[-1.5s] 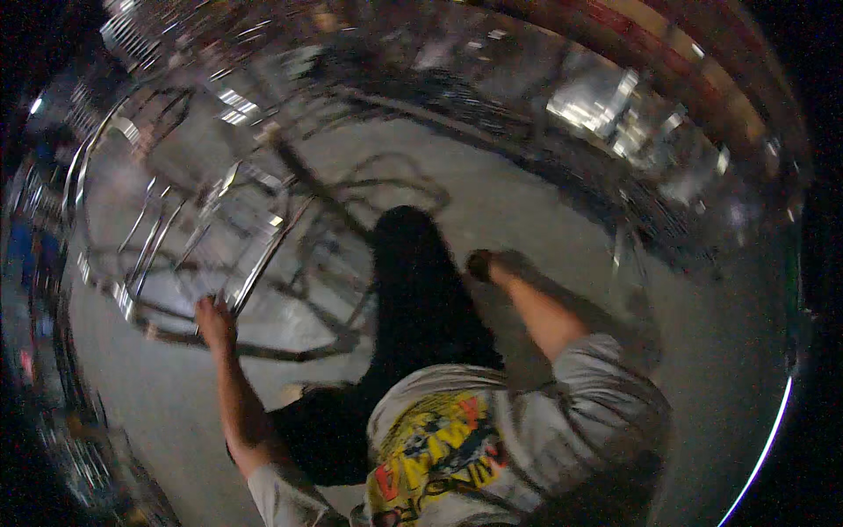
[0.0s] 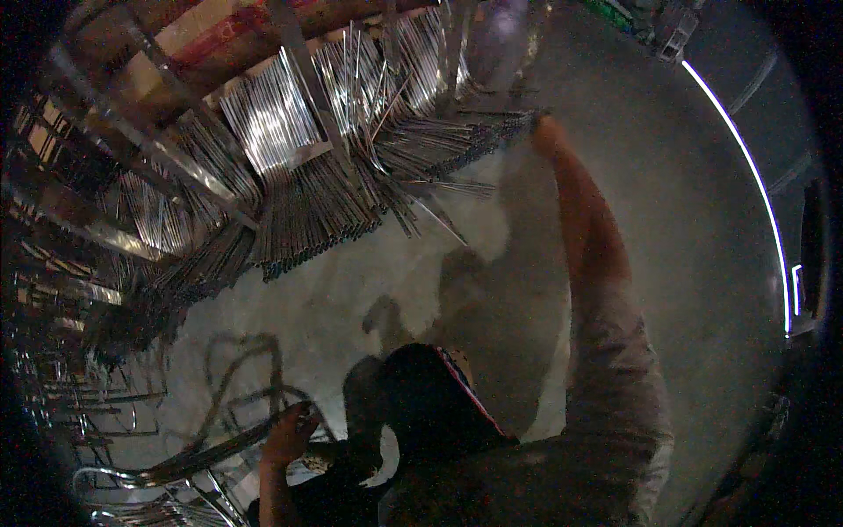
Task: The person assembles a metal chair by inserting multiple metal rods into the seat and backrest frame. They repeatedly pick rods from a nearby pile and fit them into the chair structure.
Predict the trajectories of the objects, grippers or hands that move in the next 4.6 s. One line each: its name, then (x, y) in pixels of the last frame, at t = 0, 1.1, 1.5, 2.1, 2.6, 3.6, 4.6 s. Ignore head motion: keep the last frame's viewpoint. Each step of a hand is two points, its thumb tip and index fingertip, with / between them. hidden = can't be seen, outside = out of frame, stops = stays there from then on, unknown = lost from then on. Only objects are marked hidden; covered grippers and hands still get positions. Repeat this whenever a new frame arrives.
chrome metal armchair: (184, 494) (174, 499) (179, 488) outside stops
bent steel rod: hidden (471, 81) (530, 38) (570, 100) (460, 274) hidden hidden
bent steel rod: hidden hidden hidden hidden (484, 80) hidden (249, 305)
left hand: (317, 422)/(307, 409) (305, 434)/(298, 420) (303, 408)/(295, 394) (546, 246)/(527, 218) (141, 390)/(175, 405) outside unknown
right hand: (532, 129)/(533, 124) (528, 55)/(537, 55) (617, 77)/(618, 73) (660, 279)/(647, 268) (506, 111)/(514, 106) (409, 290)/(408, 273) (314, 373)/(322, 386)

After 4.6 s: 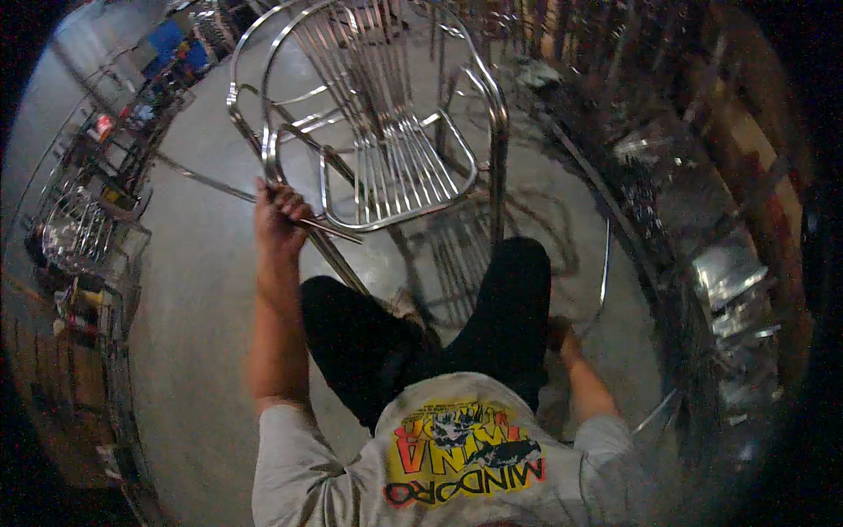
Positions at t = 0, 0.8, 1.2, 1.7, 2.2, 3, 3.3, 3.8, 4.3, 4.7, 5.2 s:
bent steel rod: (178, 169) (300, 144) (332, 114) (415, 111) (425, 122) (424, 133) (423, 129) (427, 126) (426, 124) (424, 125) (419, 125)
bent steel rod: (607, 257) (598, 249) stops
left hand: (254, 180)/(273, 188) (332, 162)/(350, 176) (383, 145)/(399, 161) (409, 228)/(398, 217) (423, 228)/(408, 217) (436, 192)/(427, 180) stops
right hand: (561, 317)/(545, 321) (456, 187)/(455, 188) (412, 188)/(419, 206) (459, 166)/(462, 174) (474, 183)/(480, 191) (476, 197)/(478, 207) (477, 195)/(479, 206) (475, 187)/(475, 198) (465, 182)/(476, 184) (464, 179)/(476, 182) (467, 177)/(478, 177)

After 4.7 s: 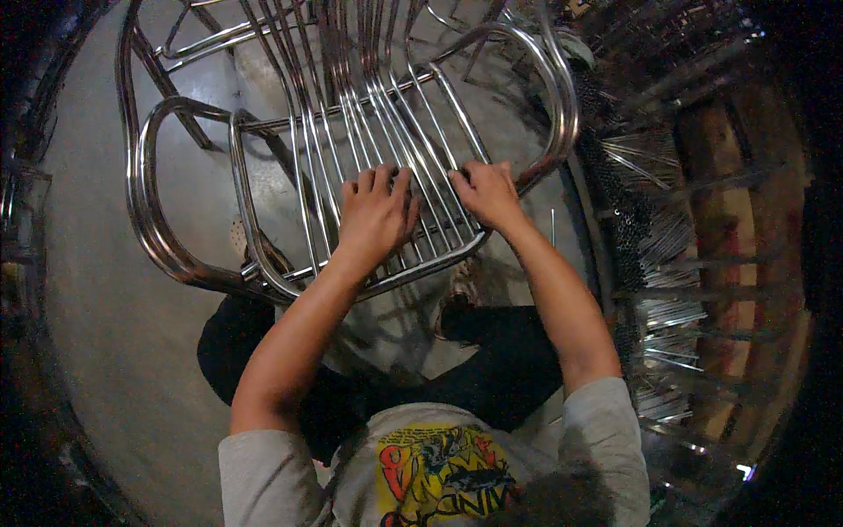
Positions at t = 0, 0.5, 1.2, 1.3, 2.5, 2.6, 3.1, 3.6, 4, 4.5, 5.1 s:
bent steel rod: (553, 231) (553, 231) (551, 250) (550, 254) (560, 265) (600, 253) (660, 106) (303, 132) (271, 139) (269, 131) (291, 114)
left hand: (414, 200)/(405, 171) (417, 203)/(407, 174) (409, 211)/(404, 177) (408, 212)/(403, 177) (392, 195)/(385, 168) (396, 189)/(389, 163) (502, 163)/(491, 115) (321, 58)/(309, 56) (256, 61)/(259, 74) (244, 51)/(241, 57) (300, 201)/(291, 223)
right hand: (452, 175)/(465, 178) (458, 173)/(470, 172) (553, 266)/(548, 273) (552, 273)/(546, 282) (558, 312)/(547, 317) (587, 309)/(573, 314) (666, 165)/(642, 167) (346, 264)/(346, 284) (365, 278)/(343, 276) (322, 259)/(316, 251) (311, 246)/(307, 245)

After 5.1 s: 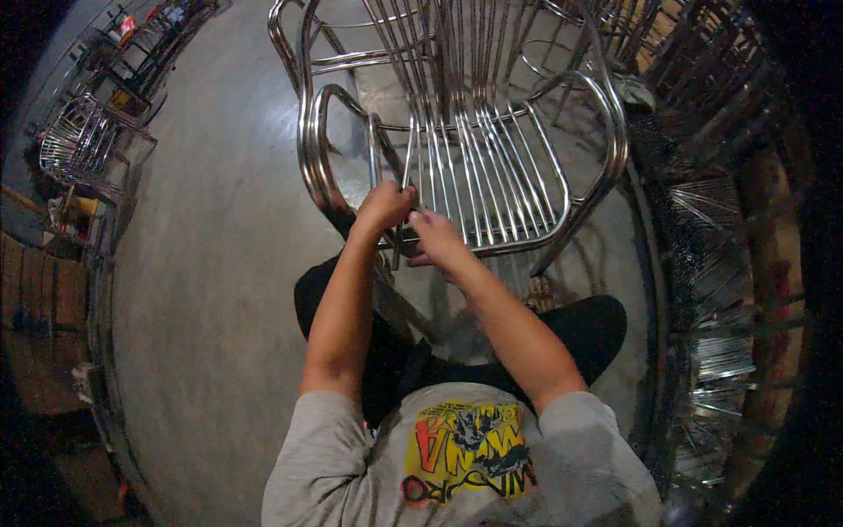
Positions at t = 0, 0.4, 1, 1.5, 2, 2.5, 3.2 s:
left hand: (412, 189)/(399, 207) (404, 181)/(398, 193) (398, 168)/(397, 180) (406, 169)/(407, 177) (408, 169)/(410, 178) (407, 175)/(411, 179) (424, 193)/(409, 168)
right hand: (415, 222)/(410, 224) (466, 234)/(436, 235) (432, 244)/(425, 245) (435, 245)/(426, 245) (435, 249)/(421, 250) (434, 263)/(417, 264) (444, 249)/(423, 252)

